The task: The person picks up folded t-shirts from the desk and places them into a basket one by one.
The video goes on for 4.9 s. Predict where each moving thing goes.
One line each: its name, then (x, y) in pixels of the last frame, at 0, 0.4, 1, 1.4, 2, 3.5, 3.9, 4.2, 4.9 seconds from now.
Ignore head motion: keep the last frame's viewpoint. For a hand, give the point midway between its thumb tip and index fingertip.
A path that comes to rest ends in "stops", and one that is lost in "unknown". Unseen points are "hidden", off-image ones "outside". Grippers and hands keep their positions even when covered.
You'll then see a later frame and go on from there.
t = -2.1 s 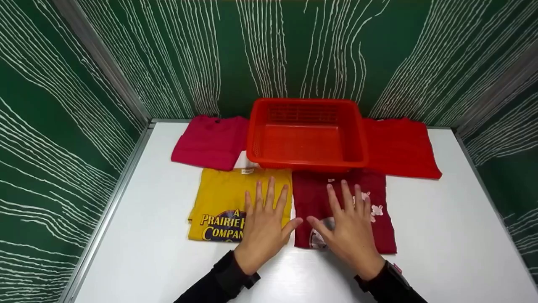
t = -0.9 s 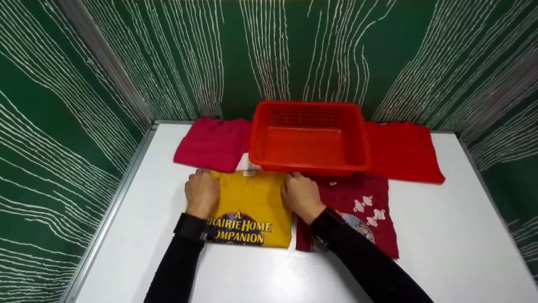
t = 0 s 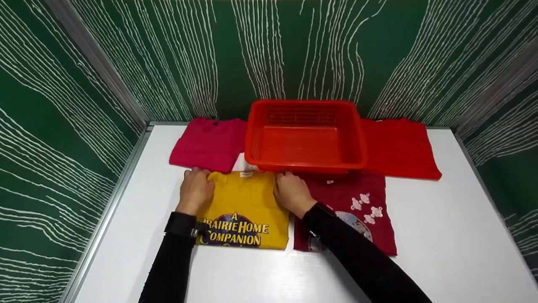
yellow printed t-shirt: (242, 210) (241, 211) (239, 208) (245, 196) (261, 180) (306, 149) (307, 142) stops
left hand: (221, 175) (223, 174) (217, 171) (214, 165) (220, 159) (266, 121) (271, 107) (273, 102) (275, 108)
right hand: (288, 181) (288, 182) (288, 181) (298, 173) (326, 167) (373, 120) (372, 107) (371, 103) (363, 113)

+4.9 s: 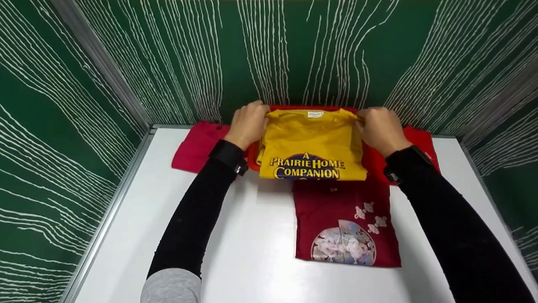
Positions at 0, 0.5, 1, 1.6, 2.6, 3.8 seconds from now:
left hand: (279, 115) (280, 127) (282, 134) (279, 125) (276, 112) (318, 193)
right hand: (368, 121) (362, 131) (359, 137) (359, 127) (360, 117) (354, 181)

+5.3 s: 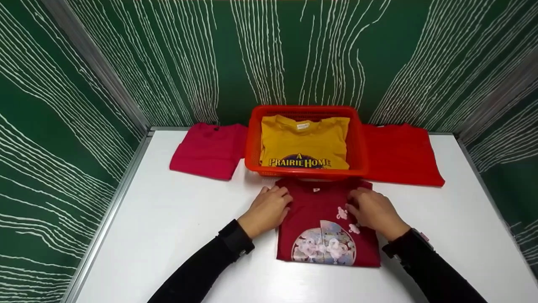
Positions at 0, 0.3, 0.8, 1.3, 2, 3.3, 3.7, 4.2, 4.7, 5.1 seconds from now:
maroon floral t-shirt: (326, 221) (318, 222) (310, 222) (310, 222) (311, 222) (311, 208) (310, 195) (309, 174) (308, 158) (308, 152)
left hand: (300, 204) (294, 203) (283, 192) (280, 185) (281, 185) (279, 174) (274, 169) (271, 153) (271, 126) (273, 115)
right hand: (359, 204) (352, 205) (353, 192) (358, 184) (354, 185) (370, 178) (375, 171) (378, 151) (372, 121) (369, 111)

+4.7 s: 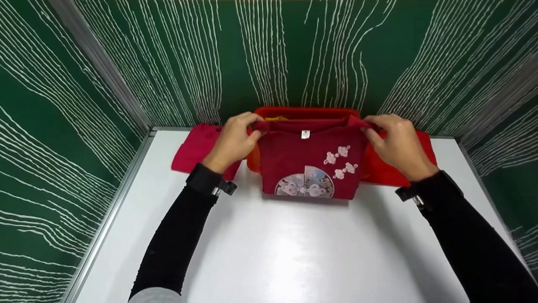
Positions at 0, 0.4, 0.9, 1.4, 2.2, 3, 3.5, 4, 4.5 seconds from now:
maroon floral t-shirt: (311, 159) (311, 153) (311, 148) (311, 149) (308, 145) stops
left hand: (274, 127) (276, 116) (279, 111) (282, 116) (282, 119) (284, 111) (298, 140) (308, 154) (314, 161)
right hand: (375, 124) (371, 114) (367, 111) (362, 120) (358, 122) (359, 120) (340, 147) (332, 163) (333, 161)

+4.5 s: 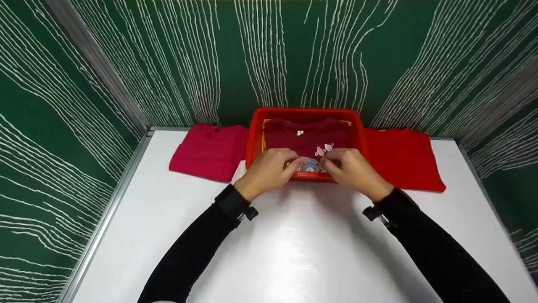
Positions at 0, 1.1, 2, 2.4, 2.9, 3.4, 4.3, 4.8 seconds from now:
pink t-shirt: (208, 152) (208, 152) (209, 156) (211, 166) (215, 177) (218, 182) (227, 180) (228, 191)
left hand: (313, 163) (241, 160) (226, 157) (228, 170) (232, 180) (231, 181) (210, 170) (213, 184)
right hand: (333, 163) (349, 202) (343, 208) (338, 209) (306, 207) (256, 199) (243, 191) (246, 205)

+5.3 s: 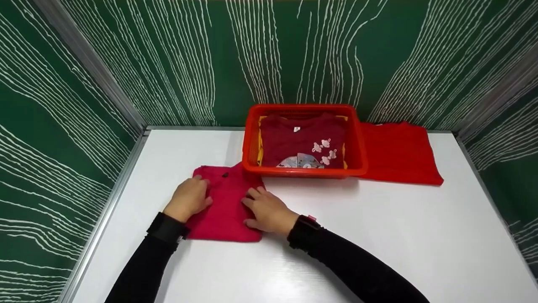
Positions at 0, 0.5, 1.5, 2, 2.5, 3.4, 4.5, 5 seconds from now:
pink t-shirt: (226, 203) (247, 212) (301, 218) (303, 218) (303, 218) (303, 218) (307, 191) (305, 173)
left hand: (219, 194) (238, 202) (290, 207) (276, 189) (280, 190) (285, 187) (281, 174) (278, 147)
right hand: (254, 211) (277, 219) (328, 203) (344, 187) (342, 189) (342, 188) (360, 175) (364, 150)

